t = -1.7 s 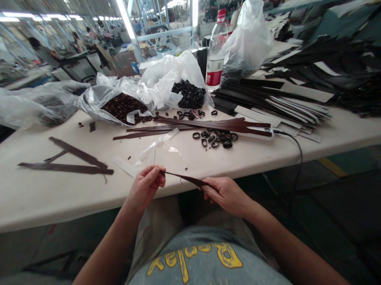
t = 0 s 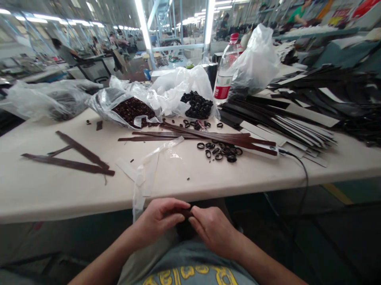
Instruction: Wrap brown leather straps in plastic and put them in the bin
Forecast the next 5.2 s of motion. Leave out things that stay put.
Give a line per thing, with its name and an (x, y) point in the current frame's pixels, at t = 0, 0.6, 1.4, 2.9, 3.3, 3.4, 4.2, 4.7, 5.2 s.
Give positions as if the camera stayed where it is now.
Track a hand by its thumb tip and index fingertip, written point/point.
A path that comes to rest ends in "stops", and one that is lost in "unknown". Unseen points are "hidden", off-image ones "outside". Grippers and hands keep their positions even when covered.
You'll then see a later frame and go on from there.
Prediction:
brown leather strap: (187, 213) (193, 213) (195, 216) hidden (231, 155) (233, 155) (230, 156) stops
handful of small brown leather loops: hidden hidden hidden hidden hidden hidden (148, 119) (192, 147) (191, 148)
left hand: (187, 216)/(192, 207) (188, 215)/(192, 213) (113, 198)/(118, 195) (51, 204)/(42, 197) (144, 135)/(149, 131) (155, 129)/(159, 123) (153, 121)/(152, 121) (197, 151)/(196, 147) (188, 149)/(187, 149)

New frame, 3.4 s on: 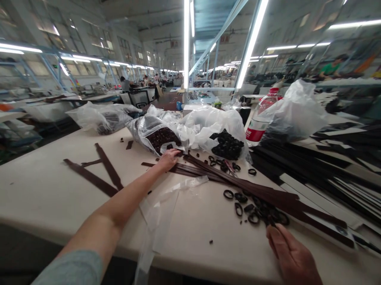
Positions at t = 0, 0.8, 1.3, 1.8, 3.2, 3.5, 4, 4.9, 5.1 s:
brown leather strap: (271, 222) (267, 223) (268, 221) (268, 223) (221, 282) outside outside outside outside
handful of small brown leather loops: hidden (172, 148) (215, 194) (215, 196) (216, 200) stops
small brown leather loop: hidden hidden hidden hidden (215, 277) outside (211, 282) outside outside
left hand: (177, 160)/(181, 154) (176, 152)/(175, 150) (221, 199)/(219, 194) (210, 196)/(209, 195) (218, 277)/(216, 264) outside outside/(212, 273) outside/(208, 278) outside/(209, 284)
right hand: (268, 229)/(264, 231) (268, 229)/(265, 238) (269, 227)/(266, 237) (270, 227)/(265, 236) outside outside outside outside outside

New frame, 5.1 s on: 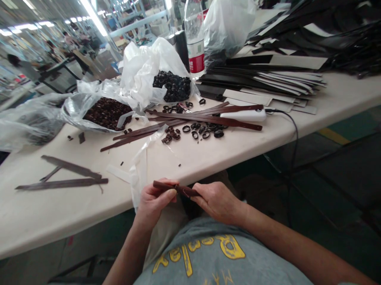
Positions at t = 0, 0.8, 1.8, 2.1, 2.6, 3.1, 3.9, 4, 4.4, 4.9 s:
brown leather strap: (189, 192) (184, 194) (193, 198) (199, 205) (199, 207) (197, 211) (196, 203) (192, 199) (185, 194) (181, 193)
clear plastic sleeve: hidden hidden hidden hidden hidden hidden (213, 218) (206, 207) (197, 202) (192, 197)
small brown leather loop: (179, 189) (173, 192) (175, 189) (185, 200) (189, 202) (183, 207) hidden hidden hidden hidden
left hand: (177, 192)/(177, 185) (189, 198)/(190, 190) (173, 190)/(175, 183) (184, 204)/(186, 193) (189, 203)/(190, 195) (185, 211)/(186, 200) (190, 200)/(194, 193) (179, 191)/(185, 186) (165, 185)/(171, 181) (168, 186)/(169, 182)
right hand: (192, 198)/(195, 199) (188, 201)/(188, 198) (200, 196)/(202, 208) (202, 201)/(205, 213) (199, 208)/(200, 219) (200, 215)/(203, 225) (201, 199)/(197, 213) (203, 192)/(194, 204) (193, 192)/(186, 198) (192, 201)/(202, 209)

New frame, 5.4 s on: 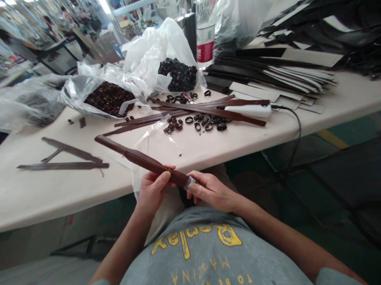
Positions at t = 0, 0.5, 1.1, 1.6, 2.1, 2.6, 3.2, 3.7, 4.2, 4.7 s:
brown leather strap: (182, 180) (181, 184) (181, 185) (181, 187) (174, 180) (163, 181) (164, 173) (163, 174) (165, 177) (173, 175)
clear plastic sleeve: (191, 184) (194, 189) hidden hidden (188, 188) (176, 188) (171, 178) (170, 180) (172, 184) (181, 179)
left hand: (168, 173)/(169, 169) (182, 187)/(182, 178) (177, 185)/(177, 172) (183, 188)/(187, 183) (176, 181)/(177, 176) (142, 168)/(151, 168) (157, 175)/(163, 178) (158, 171)/(166, 172) (154, 171)/(164, 172) (160, 169)/(165, 161)
right hand: (187, 186)/(188, 193) (182, 194)/(186, 192) (184, 192)/(189, 201) (183, 196)/(178, 194) (182, 205)/(178, 184) (183, 195)/(193, 207) (180, 188)/(187, 199) (179, 190)/(187, 200) (180, 193)/(190, 202) (179, 185)/(184, 193)

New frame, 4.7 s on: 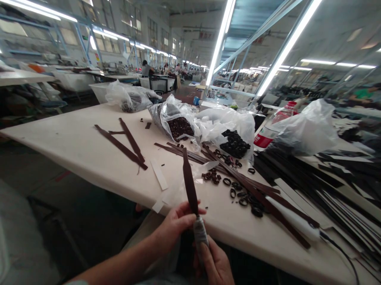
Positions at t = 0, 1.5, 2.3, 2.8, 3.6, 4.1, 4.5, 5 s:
brown leather strap: (199, 225) (190, 222) (175, 214) (188, 227) (213, 214) (233, 246) (231, 252) (204, 212)
clear plastic sleeve: (201, 234) (205, 237) (190, 229) (207, 242) (208, 255) (209, 267) (215, 274) (206, 234)
bunch of long clear plastic sleeves: (201, 171) (265, 255) (269, 259) outside outside stops
left hand: (197, 211)/(200, 205) (170, 182)/(173, 180) (153, 175)/(158, 172) (173, 191)/(180, 186) (211, 227)/(209, 222) (227, 250)/(226, 259) (235, 254)/(231, 269) (206, 195)/(207, 203)
right hand: (200, 241)/(193, 251) (243, 245)/(232, 239) (278, 262)/(266, 265) unknown

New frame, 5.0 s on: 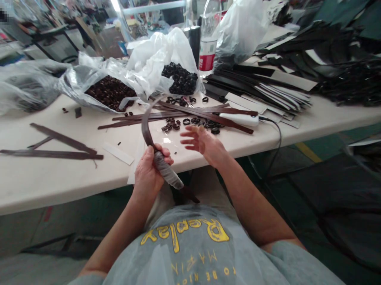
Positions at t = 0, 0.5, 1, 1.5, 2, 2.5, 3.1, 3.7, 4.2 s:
brown leather strap: (160, 158) (164, 165) (172, 170) (170, 171) (172, 171) (197, 177) (184, 176) (183, 178) (193, 174)
clear plastic sleeve: (168, 173) (174, 169) (180, 169) (184, 169) (189, 169) (216, 179) hidden hidden hidden
left hand: (154, 144)/(159, 150) (138, 150)/(144, 149) (179, 171)/(177, 165) (175, 171)/(173, 166) (173, 174)/(172, 168) (159, 170)/(162, 169) (172, 173)/(173, 173) (185, 177)/(180, 185) (184, 153)/(185, 157)
right hand: (198, 122)/(186, 130) (179, 177)/(177, 179) (193, 167)/(188, 162) (198, 165)/(192, 161) (207, 164)/(199, 160) (222, 182)/(217, 174) (190, 180)/(186, 176) (181, 179)/(184, 182) (193, 175)/(194, 183)

